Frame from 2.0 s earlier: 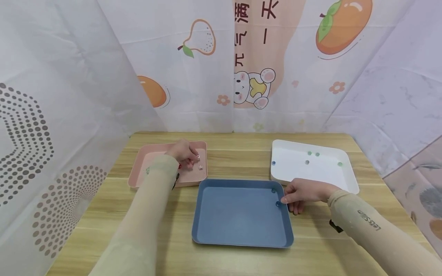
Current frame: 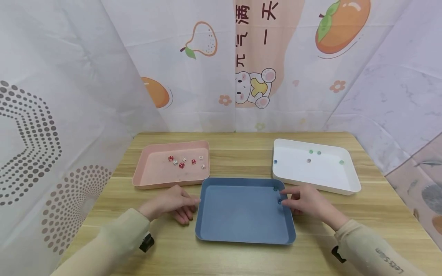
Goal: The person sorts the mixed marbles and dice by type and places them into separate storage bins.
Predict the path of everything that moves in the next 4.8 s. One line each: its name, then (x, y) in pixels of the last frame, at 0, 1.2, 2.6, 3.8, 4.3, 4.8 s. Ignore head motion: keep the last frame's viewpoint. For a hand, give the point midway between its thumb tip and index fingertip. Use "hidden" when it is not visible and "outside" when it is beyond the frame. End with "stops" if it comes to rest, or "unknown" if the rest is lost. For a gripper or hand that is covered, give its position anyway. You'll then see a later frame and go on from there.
blue-green glass marble: (280, 202) (282, 197) (279, 195) (304, 160) (297, 151) (293, 156)
left hand: (194, 209) (201, 215) stops
right hand: (280, 201) (282, 200) (279, 199) (303, 160) (296, 151) (293, 158)

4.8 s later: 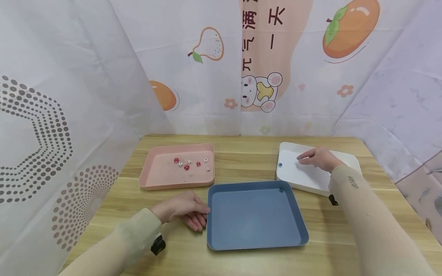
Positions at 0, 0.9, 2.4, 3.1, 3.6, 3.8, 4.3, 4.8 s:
blue-green glass marble: (299, 160) (301, 164) (317, 167) stops
right hand: (299, 163) (303, 163) (286, 185) (282, 193) (282, 194) (282, 195) (281, 198) (279, 200)

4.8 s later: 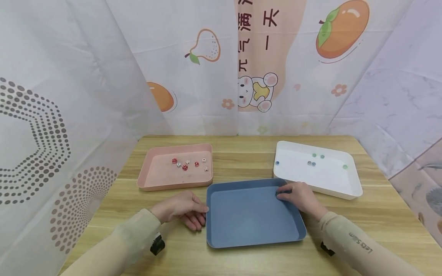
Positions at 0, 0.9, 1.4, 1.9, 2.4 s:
green glass marble: (278, 193) (288, 168) (292, 156) (292, 156) (294, 160)
right hand: (277, 197) (288, 170) (292, 159) (292, 158) (293, 162)

